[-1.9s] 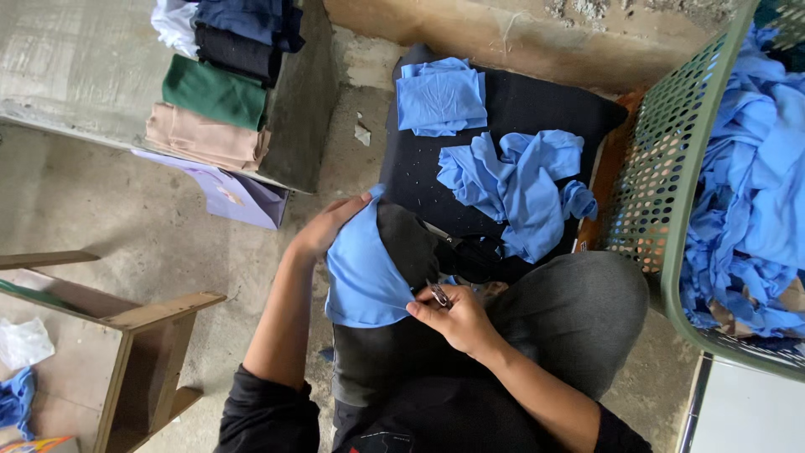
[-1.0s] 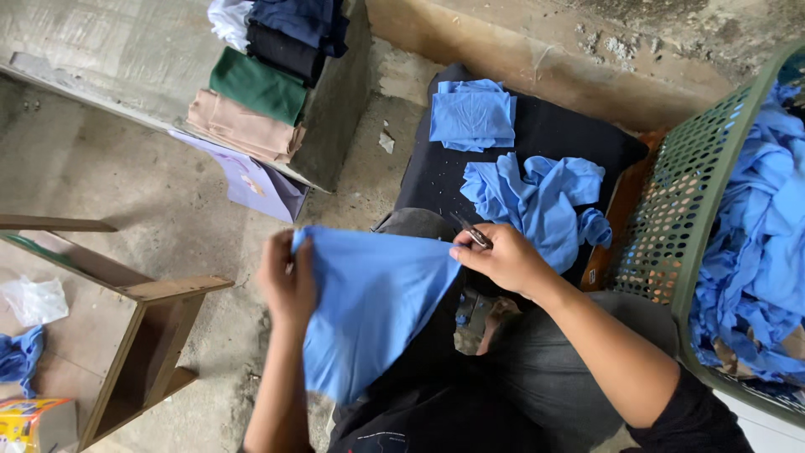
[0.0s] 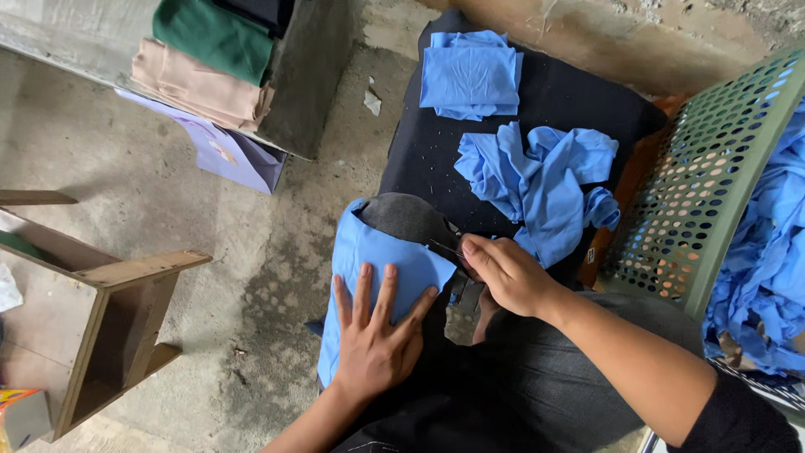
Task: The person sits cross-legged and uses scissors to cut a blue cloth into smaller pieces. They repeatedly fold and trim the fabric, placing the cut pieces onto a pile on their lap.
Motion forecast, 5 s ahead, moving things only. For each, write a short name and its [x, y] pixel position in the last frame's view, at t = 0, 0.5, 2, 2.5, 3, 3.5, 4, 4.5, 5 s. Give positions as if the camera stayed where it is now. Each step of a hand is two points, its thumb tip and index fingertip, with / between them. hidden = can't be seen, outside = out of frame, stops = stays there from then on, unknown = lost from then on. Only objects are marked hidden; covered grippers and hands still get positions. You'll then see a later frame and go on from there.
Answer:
blue cloth panel: [375, 271] [377, 264] [380, 264] [382, 265] [382, 265] [380, 267] [382, 266] [394, 273] [386, 291]
small metal thread snips: [453, 254] [452, 250] [447, 254] [442, 253] [438, 250] [441, 252] [440, 248] [455, 201] [467, 234]
left hand: [419, 326]/[435, 292] [441, 305]/[429, 262] [438, 301]/[426, 258] [438, 300]/[425, 256] [438, 300]/[424, 255] [437, 301]/[425, 255] [436, 301]/[424, 254] [447, 308]/[391, 254] [353, 243]/[342, 215]
right hand: [465, 245]/[477, 276] [460, 246]/[479, 275] [455, 245]/[469, 279] [448, 246]/[463, 276] [447, 244]/[462, 277] [456, 237]/[455, 280] [453, 235]/[458, 279] [438, 212]/[449, 220] [451, 259]/[456, 256]

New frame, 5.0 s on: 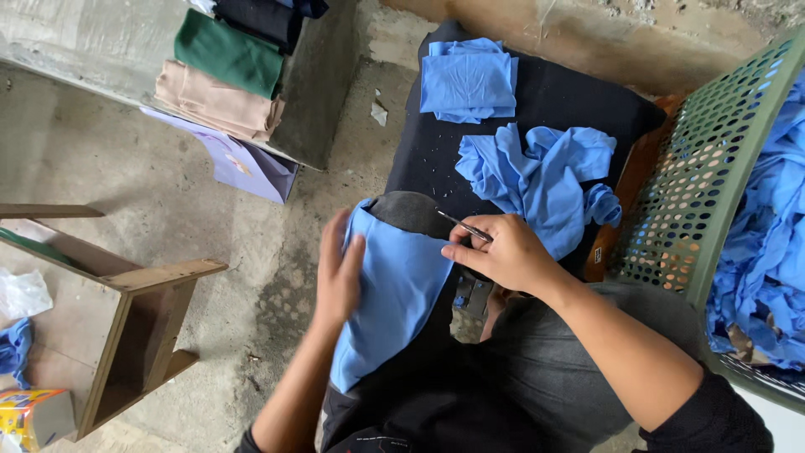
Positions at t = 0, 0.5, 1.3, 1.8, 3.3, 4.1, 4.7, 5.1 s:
blue cloth panel: [390, 283] [389, 275] [448, 219] [433, 295] [435, 258] [435, 259] [430, 258] [416, 259]
small metal thread snips: [467, 228] [495, 195] [622, 333] [523, 381] [511, 284] [545, 303] [528, 294] [524, 295]
left hand: [359, 238]/[348, 213] [365, 210]/[350, 223] [314, 307]/[329, 308] [354, 387]/[351, 380] [369, 279]/[370, 273] [360, 288]/[358, 287] [352, 280]/[339, 276] [335, 262]/[311, 262]
right hand: [451, 253]/[456, 250] [477, 210]/[480, 211] [578, 324]/[589, 332] [504, 386]/[512, 388] [477, 297]/[495, 301] [501, 298]/[531, 314] [485, 300]/[512, 302] [481, 313]/[513, 310]

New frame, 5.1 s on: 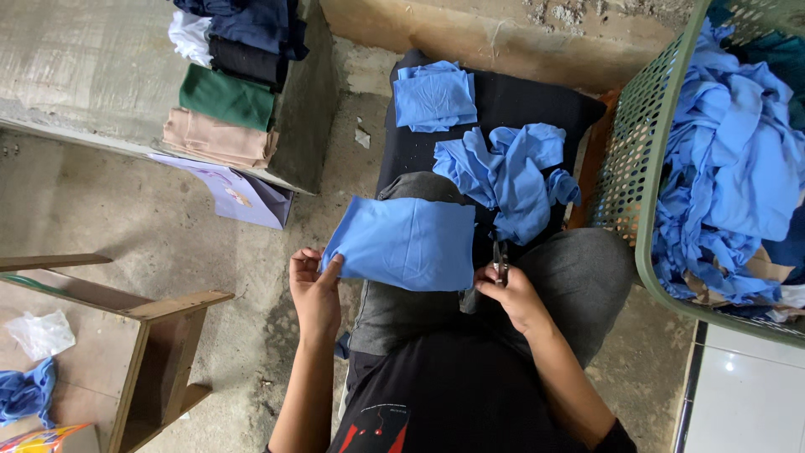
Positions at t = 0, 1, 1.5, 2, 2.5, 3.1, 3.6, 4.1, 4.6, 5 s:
blue cloth panel: [405, 243] [416, 244] [409, 248] [403, 250] [408, 264] [415, 160] [424, 269] [428, 250] [423, 250] [422, 254]
small metal thread snips: [501, 262] [490, 278] [510, 281] [490, 231] [437, 195] [568, 168] [495, 306] [503, 231] [486, 257] [490, 261]
left hand: [336, 254]/[315, 256] [336, 259]/[337, 260] [332, 264]/[327, 262] [356, 244]/[359, 225] [351, 248]/[372, 213] [363, 218]/[376, 205] [392, 317]/[406, 302] [386, 219]/[363, 195] [396, 268]/[381, 256] [387, 267]/[380, 283]
right hand: [466, 284]/[493, 276] [460, 294]/[480, 292] [469, 298]/[502, 298] [454, 236]/[478, 243] [409, 239]/[435, 207] [478, 201]/[535, 199] [463, 319]/[493, 321] [468, 233]/[485, 245] [455, 259]/[472, 276] [453, 284]/[480, 276]

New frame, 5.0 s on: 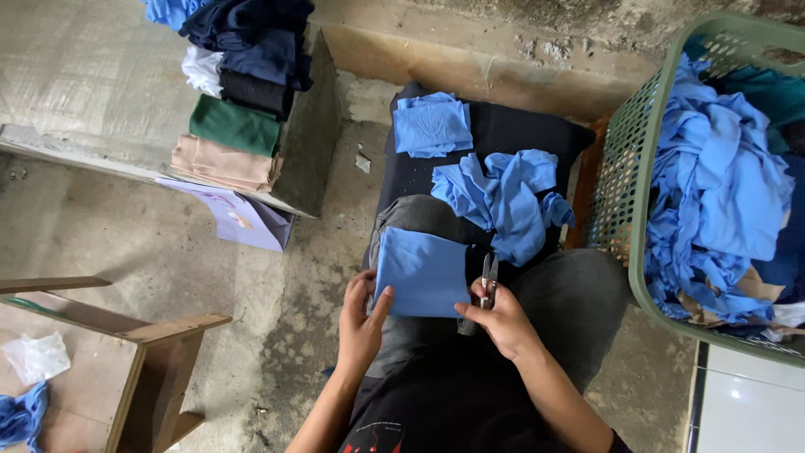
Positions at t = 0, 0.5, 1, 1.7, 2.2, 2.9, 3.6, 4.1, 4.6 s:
blue cloth panel: [421, 273] [457, 237] [436, 74] [428, 118] [433, 124] stops
small metal thread snips: [488, 281] [547, 237] [512, 87] [528, 148] [580, 181] [520, 178] [551, 169] [623, 183] [612, 233]
long irregular blue cloth scrap: [519, 205] [519, 205] [519, 205] [519, 205] [525, 187] [526, 199] [531, 192] [580, 181] [538, 287]
crumpled blue cloth scrap: [463, 189] [463, 189] [463, 189] [463, 189] [463, 189] [455, 179] [475, 230] [483, 208] [467, 205]
left hand: [387, 285]/[380, 302] [436, 246]/[404, 214] [408, 101]/[398, 73] [454, 135]/[462, 116] [512, 222]/[523, 211] [501, 189]/[484, 174] [467, 187]/[456, 179] [474, 169]/[484, 154] [476, 288]/[489, 291]
right hand: [452, 304]/[478, 295] [503, 241]/[534, 247] [473, 94]/[493, 103] [497, 149]/[501, 150] [557, 166]/[554, 175] [504, 196]/[519, 196] [507, 208]/[548, 186] [604, 184]/[614, 198] [575, 226]/[601, 211]

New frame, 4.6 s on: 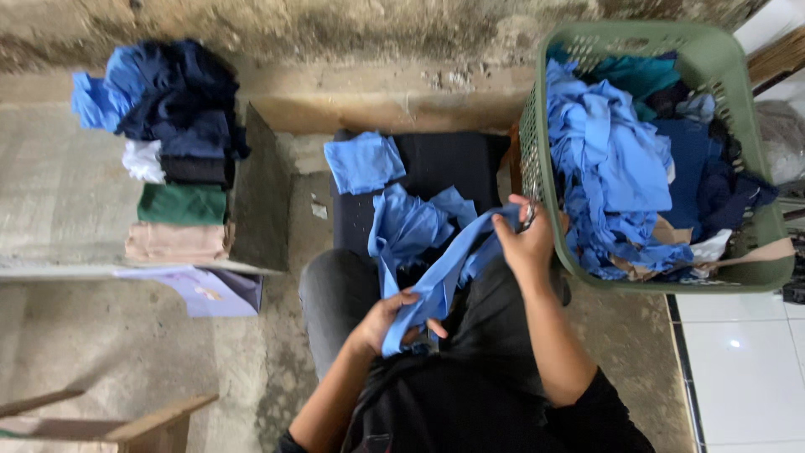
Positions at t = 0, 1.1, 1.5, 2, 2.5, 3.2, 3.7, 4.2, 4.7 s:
small metal thread snips: [527, 218] [450, 296] [448, 297] [420, 310] [444, 266] [429, 258] [422, 269] [433, 260] [407, 120]
long irregular blue cloth scrap: [443, 274] [400, 308] [381, 283] [389, 291] [406, 282] [375, 289] [374, 293] [362, 296] [245, 166]
left hand: [423, 295]/[436, 295] [393, 294]/[404, 265] [409, 293]/[399, 275] [398, 301]/[393, 262] [392, 307]/[365, 268] [344, 302]/[349, 273] [346, 306]/[355, 292] [356, 300]/[340, 280] [180, 159]/[180, 139]
right hand: [496, 219]/[513, 201] [432, 320]/[444, 312] [423, 313]/[445, 310] [386, 327]/[425, 310] [421, 285]/[428, 272] [409, 271]/[421, 273] [395, 282]/[399, 277] [403, 274]/[416, 270] [355, 140]/[387, 148]

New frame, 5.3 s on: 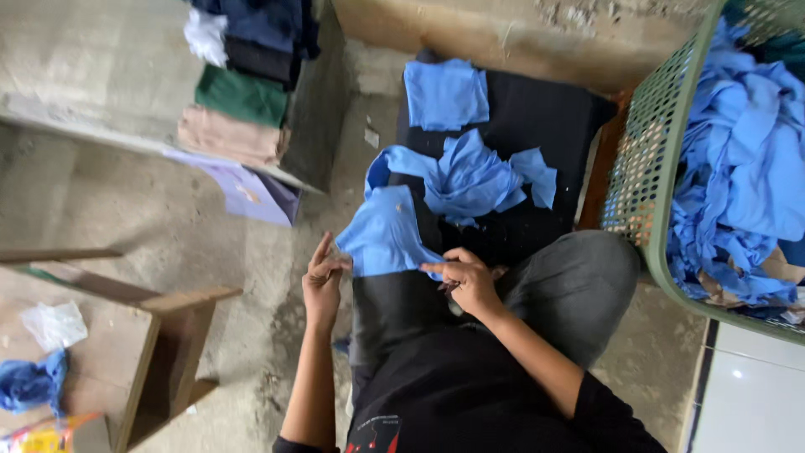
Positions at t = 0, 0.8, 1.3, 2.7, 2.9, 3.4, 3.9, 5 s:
small metal thread snips: [449, 284] [491, 230] [521, 189] [529, 195] stops
large black-handled scissors: hidden hidden hidden [464, 306] [451, 316] [434, 311] [429, 306] [427, 306]
left hand: [341, 263]/[350, 265] [351, 258]/[348, 262] [357, 265]/[353, 272] [404, 266]/[405, 261] [402, 269]/[404, 264] [405, 270]/[408, 265] stops
right hand: [438, 276]/[452, 285] [474, 226]/[477, 237] [518, 210]/[535, 193] [483, 307]/[439, 307] [467, 313]/[433, 334] [451, 311]/[412, 311] [433, 308]/[411, 314] [424, 303]/[415, 320]

